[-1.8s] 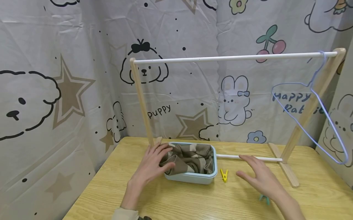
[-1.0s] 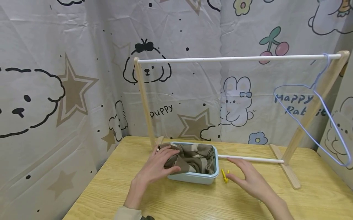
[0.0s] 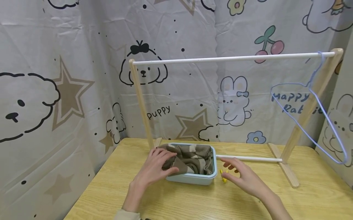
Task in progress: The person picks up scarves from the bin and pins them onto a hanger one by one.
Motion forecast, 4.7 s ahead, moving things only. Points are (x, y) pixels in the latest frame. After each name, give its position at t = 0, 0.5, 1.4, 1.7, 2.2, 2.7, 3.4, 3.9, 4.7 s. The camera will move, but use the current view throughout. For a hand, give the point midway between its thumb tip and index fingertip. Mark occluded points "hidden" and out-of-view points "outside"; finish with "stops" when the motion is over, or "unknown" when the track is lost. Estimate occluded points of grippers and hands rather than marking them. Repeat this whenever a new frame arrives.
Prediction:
brown plaid scarf: (189, 159) (189, 159) (189, 159) (188, 158) (188, 158) (189, 158) (190, 158) (189, 154) (181, 128)
left hand: (177, 160) (179, 161) (178, 165) (172, 152) (179, 157) (191, 167) (187, 156) (180, 130) (167, 73)
right hand: (218, 163) (214, 167) (211, 170) stops

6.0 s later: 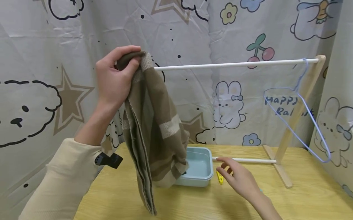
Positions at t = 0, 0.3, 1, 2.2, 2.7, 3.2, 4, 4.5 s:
brown plaid scarf: (153, 128) (147, 129) (142, 128) (141, 131) (139, 133) (140, 133) (149, 134) (154, 125)
light blue wire hanger: (298, 112) (298, 112) (298, 112) (297, 111) (297, 111) (299, 112) (249, 124) (224, 131)
left hand: (140, 54) (132, 57) (128, 54) (128, 60) (127, 62) (128, 62) (138, 62) (134, 42)
right hand: (214, 162) (227, 146) (265, 123) (309, 124) (309, 131) (313, 130) (291, 143) (268, 149)

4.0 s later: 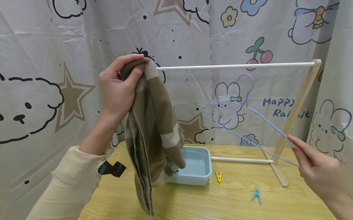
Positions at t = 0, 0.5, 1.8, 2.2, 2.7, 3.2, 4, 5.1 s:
brown plaid scarf: (153, 132) (158, 123) (193, 157) (198, 164) (208, 162) (189, 181) (194, 185) (207, 186)
light blue wire hanger: (248, 124) (223, 130) (211, 118) (207, 120) (188, 141) (190, 148) (195, 147) (189, 145)
left hand: (143, 62) (141, 43) (201, 97) (213, 110) (199, 93) (190, 127) (191, 158) (214, 153)
right hand: (288, 143) (266, 148) (253, 144) (255, 149) (242, 164) (243, 169) (247, 167) (242, 166)

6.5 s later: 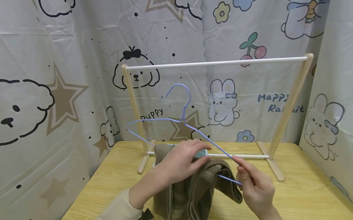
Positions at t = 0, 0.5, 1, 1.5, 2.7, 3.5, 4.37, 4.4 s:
brown plaid scarf: (190, 185) (193, 190) (189, 182) (184, 183) (195, 185) (198, 184) (194, 179) (195, 179)
light blue wire hanger: (182, 137) (182, 137) (182, 133) (176, 138) (182, 142) (190, 140) (194, 134) (194, 134)
left hand: (211, 154) (217, 171) (221, 169) (226, 160) (167, 144) (174, 154) (214, 167) (215, 167)
right hand: (234, 162) (231, 162) (229, 157) (227, 163) (238, 160) (245, 157) (244, 154) (244, 154)

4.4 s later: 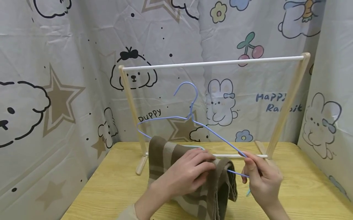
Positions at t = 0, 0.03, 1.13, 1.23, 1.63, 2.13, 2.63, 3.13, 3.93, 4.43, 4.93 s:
brown plaid scarf: (191, 180) (192, 180) (197, 193) (198, 189) (205, 182) (201, 188) (211, 181) (207, 185) (202, 184) (202, 185) (201, 186)
light blue wire hanger: (191, 134) (191, 134) (176, 145) (181, 140) (194, 134) (183, 146) (202, 133) (191, 143) (199, 137) stops
left hand: (211, 168) (212, 167) (214, 161) (210, 159) (175, 154) (165, 154) (165, 154) (161, 148) (149, 136) (148, 139) (149, 139)
right hand: (241, 155) (241, 155) (234, 161) (238, 158) (250, 154) (245, 161) (259, 150) (253, 156) (257, 152) (256, 151) (254, 148)

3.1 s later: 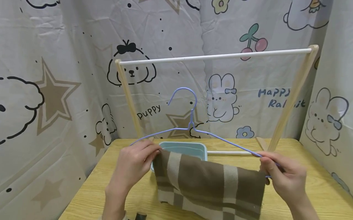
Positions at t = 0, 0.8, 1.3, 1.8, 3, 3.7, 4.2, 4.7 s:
brown plaid scarf: (208, 185) (204, 185) (203, 186) (202, 187) (170, 176) (167, 175) (165, 173) (165, 171)
light blue wire hanger: (192, 142) (201, 136) (200, 137) (201, 137) (163, 127) stops
left hand: (161, 147) (148, 135) (147, 138) (148, 138) (111, 133) (109, 133) (113, 132) (116, 132)
right hand: (257, 155) (262, 152) (260, 151) (258, 147) (229, 160) (230, 165) (244, 175) (247, 187)

